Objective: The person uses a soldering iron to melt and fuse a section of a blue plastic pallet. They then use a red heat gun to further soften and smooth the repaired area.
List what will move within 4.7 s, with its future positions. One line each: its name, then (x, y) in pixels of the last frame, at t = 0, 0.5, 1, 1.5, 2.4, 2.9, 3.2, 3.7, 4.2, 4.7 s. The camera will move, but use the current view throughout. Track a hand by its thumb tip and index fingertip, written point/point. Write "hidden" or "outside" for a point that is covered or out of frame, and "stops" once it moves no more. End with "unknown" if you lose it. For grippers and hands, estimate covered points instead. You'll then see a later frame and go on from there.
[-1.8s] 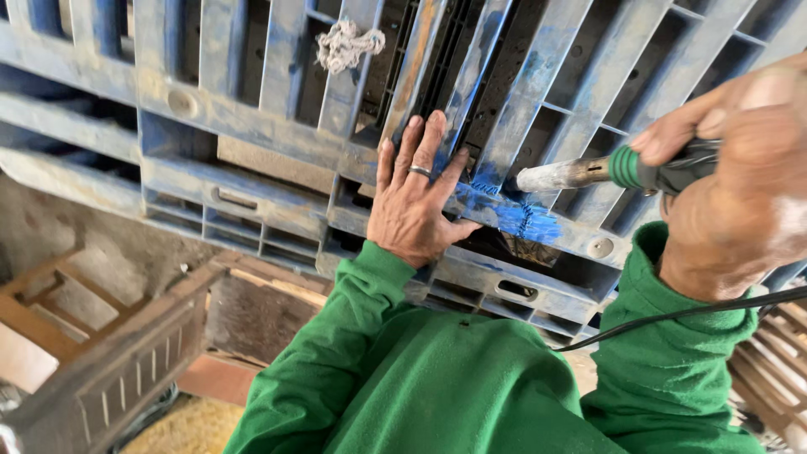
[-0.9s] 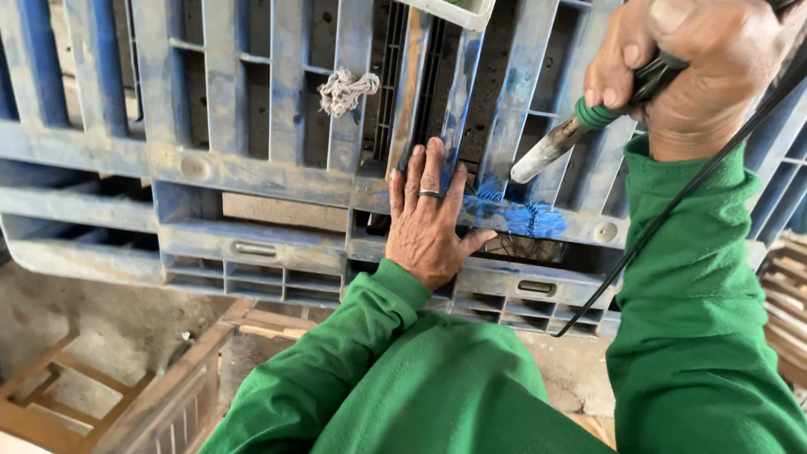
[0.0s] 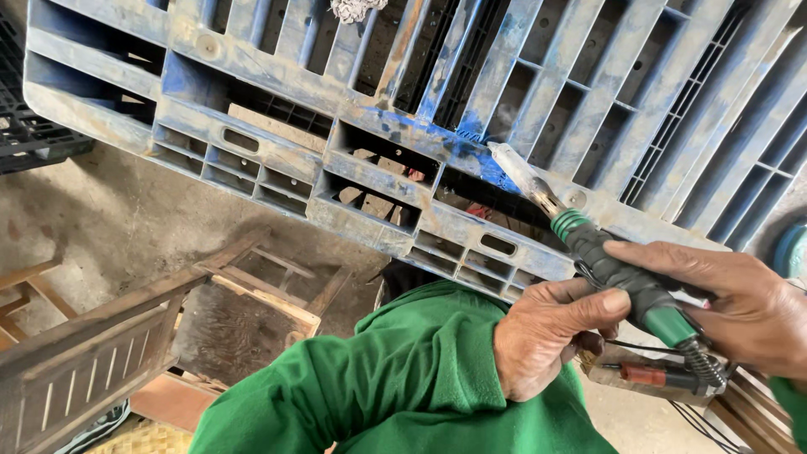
green-handled soldering iron: (595, 247) (576, 268) (576, 236) (564, 219) (560, 230) (556, 234) (549, 252) (549, 260) (552, 265) (552, 267)
left hand: (612, 295)/(623, 313) (568, 338)/(547, 348) (533, 26)/outside (552, 22)/outside (559, 12)/(532, 5) (556, 7)/(545, 8) stops
right hand: (653, 316)/(622, 253) (593, 306)/(609, 318) (598, 298)/(622, 225) (594, 288)/(615, 219) (578, 304)/(604, 230) (577, 295)/(592, 229) (569, 322)/(589, 254) (565, 331)/(593, 265) (568, 331)/(597, 272) (567, 332)/(597, 274)

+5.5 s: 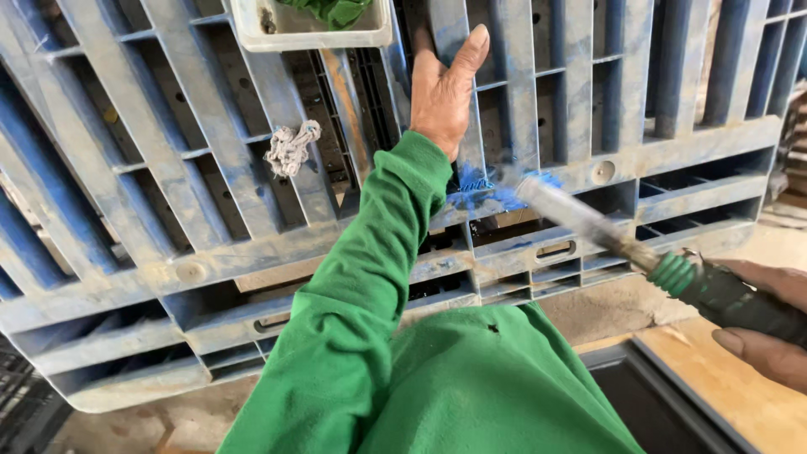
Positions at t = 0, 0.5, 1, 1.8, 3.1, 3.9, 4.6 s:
green-handled soldering iron: (672, 272) (642, 264) (664, 254) (639, 200) (682, 254) (600, 278) (626, 267)
left hand: (481, 40)/(465, 62) (487, 53)/(449, 24) (486, 51)/(438, 21) (485, 51)/(452, 24) (486, 45)/(453, 15) (450, 145)/(443, 116) (425, 164)/(390, 136)
right hand: (717, 335)/(717, 267) (662, 327)/(679, 280) (702, 303)/(691, 232) (721, 249)/(676, 171) (726, 326)/(712, 260) (641, 323)/(607, 281) (657, 298)/(633, 242)

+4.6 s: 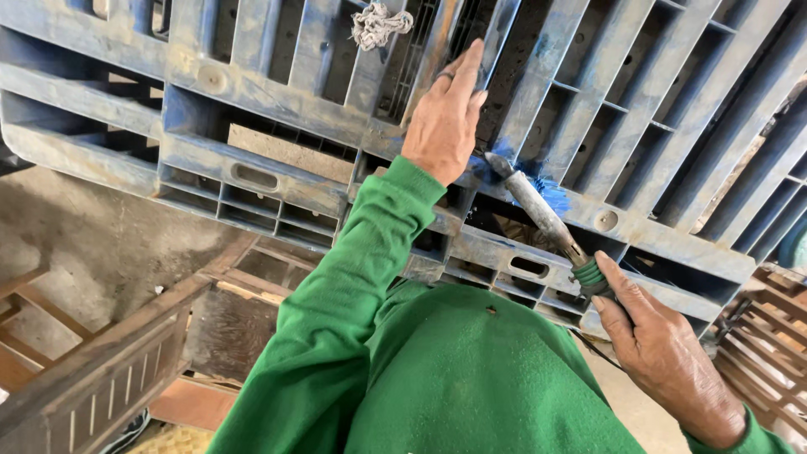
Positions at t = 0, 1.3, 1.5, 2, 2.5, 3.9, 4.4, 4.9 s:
green-handled soldering iron: (585, 267) (614, 245) (621, 250) (634, 247) (645, 252) (645, 255) (633, 259) (634, 252)
left hand: (482, 93)/(478, 41) (474, 99)/(478, 71) (460, 117)/(470, 85) (485, 212)/(461, 179) (491, 202)/(467, 205) stops
right hand: (595, 303)/(602, 249) (624, 280)/(627, 227) (629, 283)/(629, 229) (652, 283)/(652, 224) (664, 293)/(662, 234) (663, 292)/(659, 238) (644, 291)/(642, 231) (646, 286)/(645, 231)

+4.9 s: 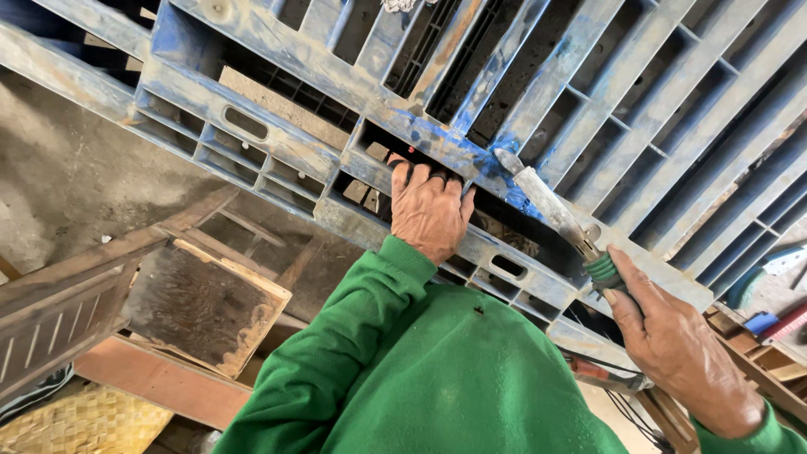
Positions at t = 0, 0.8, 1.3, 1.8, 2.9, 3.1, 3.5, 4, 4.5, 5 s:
green-handled soldering iron: (599, 266) (604, 258) (609, 267) (614, 270) (568, 284) (552, 279) (529, 287) (501, 295) (492, 288) (511, 277)
left hand: (474, 190)/(452, 190) (470, 191)/(448, 190) (470, 192)/(448, 192) (471, 192)/(450, 193) (468, 193)/(447, 196) (466, 196)/(446, 197) (461, 161)/(474, 130) (553, 88)/(577, 71) (550, 82)/(564, 76) (546, 89)/(573, 75)
right hand: (603, 299)/(612, 248) (612, 289)/(618, 240) (619, 300)/(620, 249) (619, 302)/(623, 251) (579, 310)/(584, 265) (557, 312)/(573, 267) (524, 319)/(551, 280) (498, 325)/(519, 294) (487, 316)/(508, 288) (505, 310)/(533, 271)

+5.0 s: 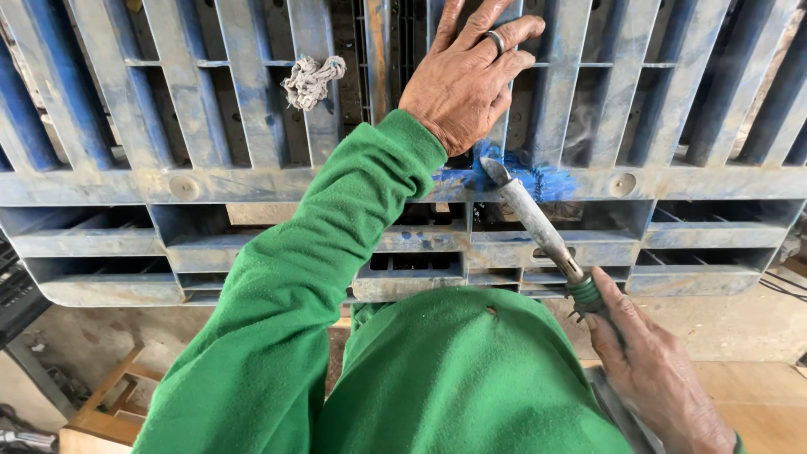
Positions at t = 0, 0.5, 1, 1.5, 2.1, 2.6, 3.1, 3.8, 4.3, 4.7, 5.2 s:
green-handled soldering iron: (580, 286) (582, 279) (575, 281) (588, 285) (595, 288) (553, 303) (529, 311) (544, 303) (559, 295) (579, 268) (630, 258)
small crumpled gray rag: (310, 82) (310, 82) (310, 82) (310, 82) (310, 82) (310, 82) (310, 82) (310, 82) (310, 82) (324, 76) (493, 128)
left hand: (507, 84)/(526, 53) (505, 83)/(519, 58) (502, 81)/(520, 59) (502, 82)/(521, 58) (503, 81)/(523, 58) (502, 82)/(529, 57) (498, 84)/(522, 57) (500, 80)/(524, 51) (492, 81)/(523, 54) (318, 130)/(320, 84) (482, 168)/(487, 148)
right hand: (591, 324)/(601, 269) (591, 319)/(597, 258) (586, 317)/(590, 261) (600, 320)/(604, 264) (613, 323)/(610, 279) (597, 333)/(551, 322) (555, 338)/(527, 307) (549, 334)/(564, 285) (565, 328)/(576, 277) (591, 304)/(592, 258) (646, 298)/(639, 243)

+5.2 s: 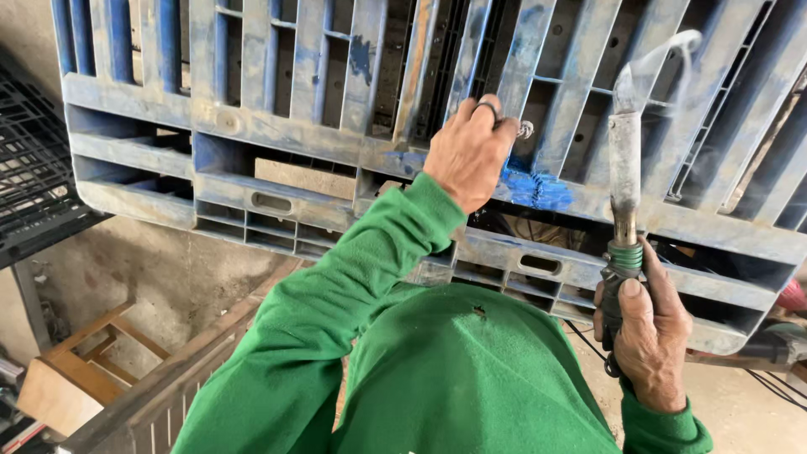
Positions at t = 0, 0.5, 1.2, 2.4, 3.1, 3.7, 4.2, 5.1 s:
green-handled soldering iron: (624, 246) (625, 244) (635, 243) (587, 280) (564, 252) (576, 263) (565, 281) (597, 291)
small crumpled gray rag: (520, 130) (549, 155) (518, 152) (514, 43) (451, 68) (456, 70) (459, 70) (491, 92)
left hand: (500, 143)/(508, 127) (531, 170)/(541, 145) (494, 165)/(511, 149) (494, 60)/(493, 55) (444, 51)/(434, 47) (451, 52)/(440, 49) (460, 50)/(448, 46) (488, 78)/(495, 51)
right hand: (632, 281)/(636, 238) (633, 278)/(637, 237) (641, 280)/(643, 238) (594, 318)/(609, 271) (569, 289)/(582, 241) (582, 301)/(596, 252) (562, 317)/(588, 272) (581, 319)/(614, 288)

